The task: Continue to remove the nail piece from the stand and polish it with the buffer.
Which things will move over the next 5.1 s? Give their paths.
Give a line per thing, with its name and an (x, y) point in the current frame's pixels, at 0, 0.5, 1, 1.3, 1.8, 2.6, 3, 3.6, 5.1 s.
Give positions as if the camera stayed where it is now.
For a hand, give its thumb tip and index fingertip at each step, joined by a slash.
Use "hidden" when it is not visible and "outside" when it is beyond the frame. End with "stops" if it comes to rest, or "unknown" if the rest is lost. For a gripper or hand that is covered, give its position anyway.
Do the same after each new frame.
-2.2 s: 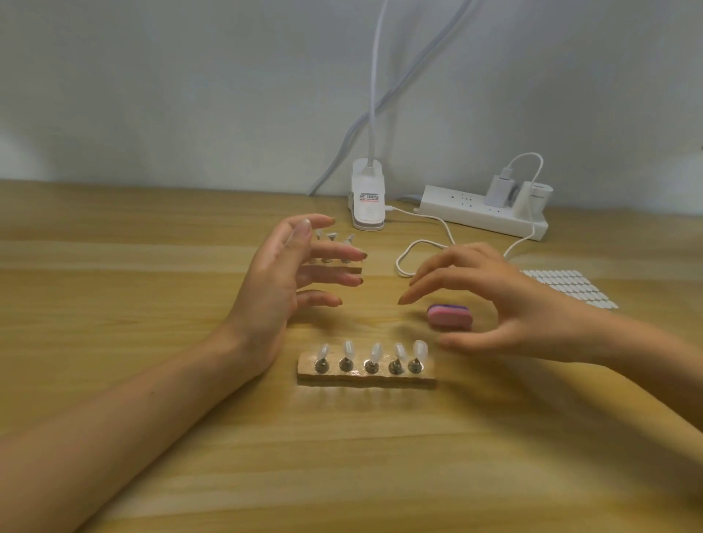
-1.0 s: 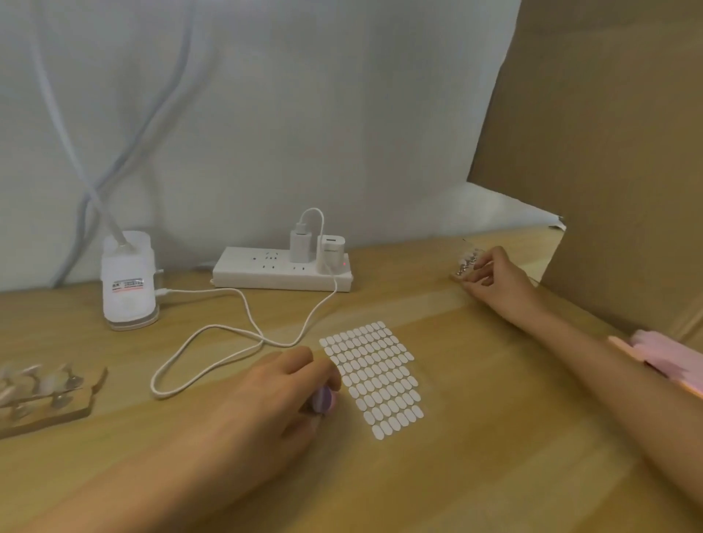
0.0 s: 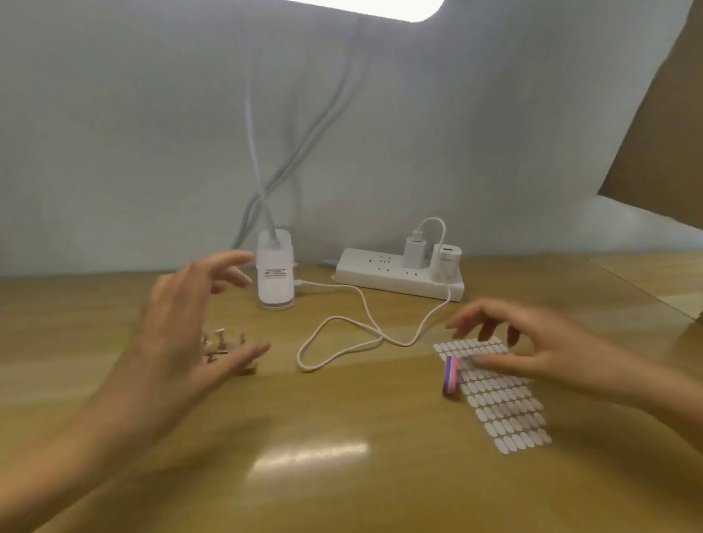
pink and purple nail buffer: (450, 376) (450, 361) (319, 401) (298, 414) (307, 411) (332, 434) (259, 401) (254, 415) (270, 391)
wooden nail stand with glossy tips: (228, 366) (210, 370) (263, 496) outside outside stops
small nail tip on metal peg: hidden (139, 368) (158, 525) (183, 526) outside (217, 437) (236, 427) (226, 441) (232, 429)
clear nail tip on metal peg: hidden (178, 363) (218, 498) (236, 519) (224, 522) stops
clear nail tip on brass peg: hidden (197, 362) (248, 493) (265, 529) (254, 520) stops
left hand: (275, 348)/(259, 258) (170, 387)/(133, 275) (223, 530)/(226, 376) (205, 526)/(223, 409) outside/(198, 453) (242, 430)/(237, 356) (253, 417)/(240, 343) (250, 418)/(225, 370) (251, 421)/(226, 368)
right hand: (469, 360)/(445, 328) (444, 370)/(418, 355) (321, 410)/(306, 383) (299, 426)/(297, 396) (298, 428)/(303, 412) (330, 440)/(317, 421) (266, 410)/(252, 384) (265, 415)/(252, 393) (273, 401)/(265, 375)

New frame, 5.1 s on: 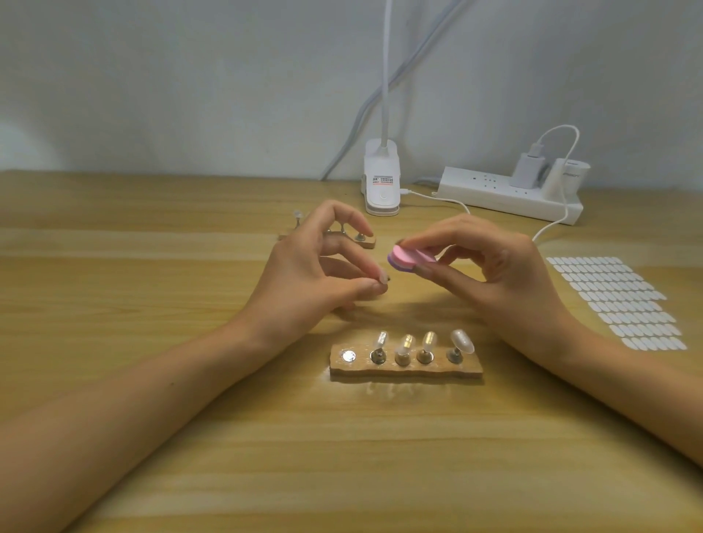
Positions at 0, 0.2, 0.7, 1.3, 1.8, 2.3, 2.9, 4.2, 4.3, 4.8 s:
pink and purple nail buffer: (410, 258) (402, 272) (405, 264) (409, 258) (397, 281) (406, 264) (412, 257) (420, 250) (420, 251) (416, 259)
small nail tip on metal peg: (383, 279) (381, 284) (391, 280) (393, 276) (387, 295) (394, 281) (395, 284) (366, 233) (357, 227) (354, 325)
left hand: (386, 287)/(368, 237) (390, 288)/(371, 238) (396, 287)/(372, 238) (400, 288)/(374, 240) (406, 285)/(374, 239) (403, 286)/(376, 240) (406, 297)/(380, 244) (385, 248)/(363, 196) (383, 248)/(371, 183) (367, 378)/(376, 285)
right hand: (416, 264)/(405, 245) (404, 279)/(393, 260) (408, 276)/(398, 255) (411, 272)/(401, 249) (408, 278)/(395, 257) (412, 272)/(399, 245) (416, 264)/(405, 241) (426, 251)/(414, 233) (424, 257)/(413, 236) (422, 263)/(411, 242)

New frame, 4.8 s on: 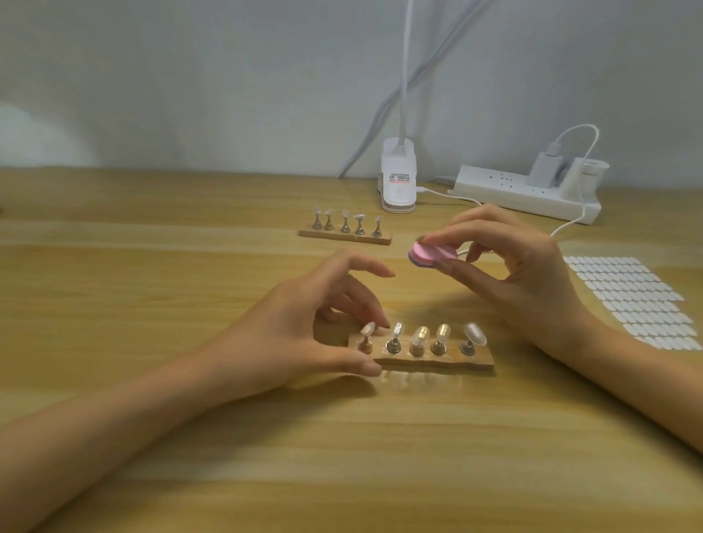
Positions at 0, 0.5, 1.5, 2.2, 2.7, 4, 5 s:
pink and purple nail buffer: (432, 255) (447, 234) (426, 252) (423, 260) (434, 241) (419, 258) (420, 257)
clear nail tip on metal peg: (394, 339) (399, 316) (410, 262) (404, 269) (417, 254) hidden hidden
left hand: (383, 367)/(392, 279) (412, 327)/(415, 262) (415, 270)/(399, 222) (426, 265)/(400, 225) (422, 263)/(398, 221) (431, 264)/(396, 222) (436, 261)/(395, 215)
right hand: (437, 259)/(427, 238) (448, 240)/(440, 227) (432, 257)/(419, 243) (431, 256)/(418, 240) (435, 249)/(423, 227) (429, 257)/(423, 246) (428, 258)/(421, 246)

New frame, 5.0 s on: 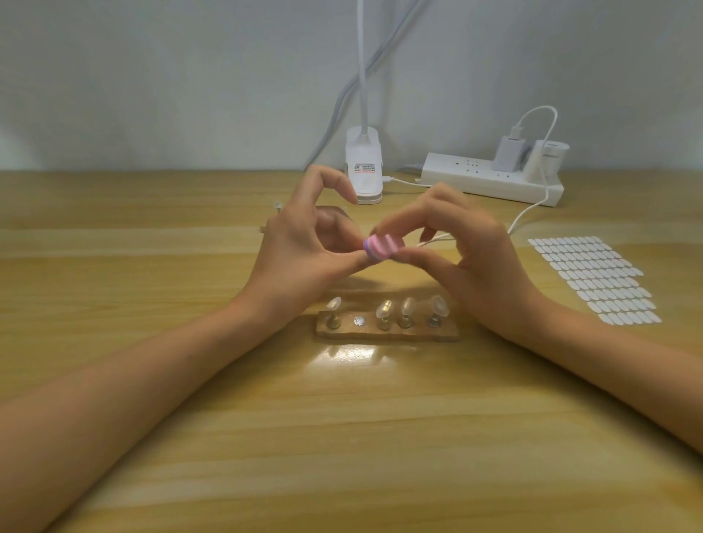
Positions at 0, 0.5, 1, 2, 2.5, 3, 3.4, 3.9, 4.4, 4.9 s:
pink and purple nail buffer: (383, 246) (391, 234) (384, 252) (401, 226) (400, 234) (402, 235) (400, 227) (399, 229) (401, 225) (399, 234)
left hand: (399, 249)/(355, 204) (396, 255)/(356, 207) (397, 254)/(358, 210) (393, 258)/(359, 213) (388, 255)/(354, 214) (386, 257)/(354, 215) (385, 248)/(371, 197) (386, 247)/(368, 197) (385, 250)/(361, 205) (388, 254)/(360, 209)
right hand: (391, 247)/(384, 235) (393, 240)/(388, 231) (389, 248)/(381, 241) (402, 233)/(399, 221) (404, 237)/(396, 226) (402, 237)/(397, 229) (401, 231)/(401, 219) (401, 234)/(399, 221) (400, 231)/(399, 226) (402, 242)/(397, 232)

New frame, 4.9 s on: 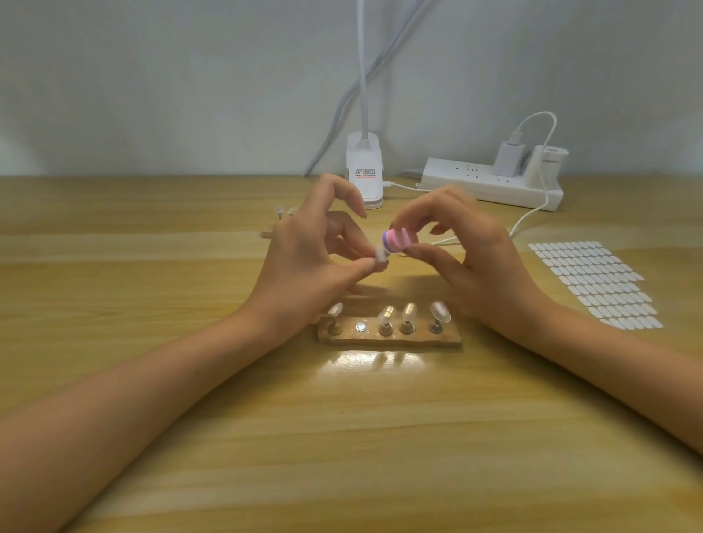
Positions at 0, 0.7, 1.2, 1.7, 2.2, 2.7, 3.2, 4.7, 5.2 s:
pink and purple nail buffer: (400, 240) (403, 241) (403, 230) (397, 240) (411, 221) (401, 235) (391, 244) (394, 236) (386, 252)
clear nail tip on metal peg: (381, 256) (387, 259) (375, 306) (361, 315) stops
clear nail tip on brass peg: (387, 322) (387, 322) (387, 322) (387, 322) (392, 324) (366, 263) (374, 257) (379, 252) (379, 252)
left hand: (389, 260)/(361, 215) (395, 264)/(371, 215) (394, 304)/(385, 230) (371, 322)/(365, 261) (397, 326)/(425, 254) (368, 268)/(364, 200) (378, 262)/(362, 213) (379, 258)/(343, 230) (382, 252)/(343, 220)
right hand: (403, 248)/(397, 238) (407, 246)/(401, 238) (401, 231)/(404, 223) (397, 241)/(397, 233) (413, 223)/(408, 212) (404, 235)/(399, 227) (394, 247)/(387, 237) (394, 242)/(383, 220) (392, 246)/(380, 221)

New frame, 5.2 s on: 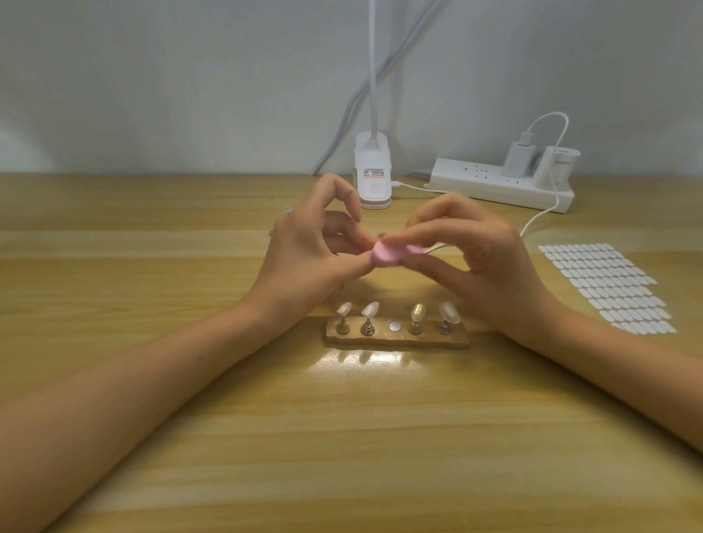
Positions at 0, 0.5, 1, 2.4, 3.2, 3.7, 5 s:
pink and purple nail buffer: (395, 252) (403, 237) (402, 241) (412, 236) (403, 245) (406, 240) (390, 260)
left hand: (391, 252)/(353, 220) (393, 252)/(357, 222) (392, 256)/(356, 223) (392, 253)/(370, 205) (392, 252)/(364, 209) (391, 252)/(363, 218) (387, 248)/(356, 213)
right hand: (402, 246)/(389, 221) (406, 237)/(395, 215) (403, 246)/(391, 219) (414, 244)/(406, 222) (413, 243)/(400, 216) (413, 241)/(400, 215) (401, 253)/(386, 223)

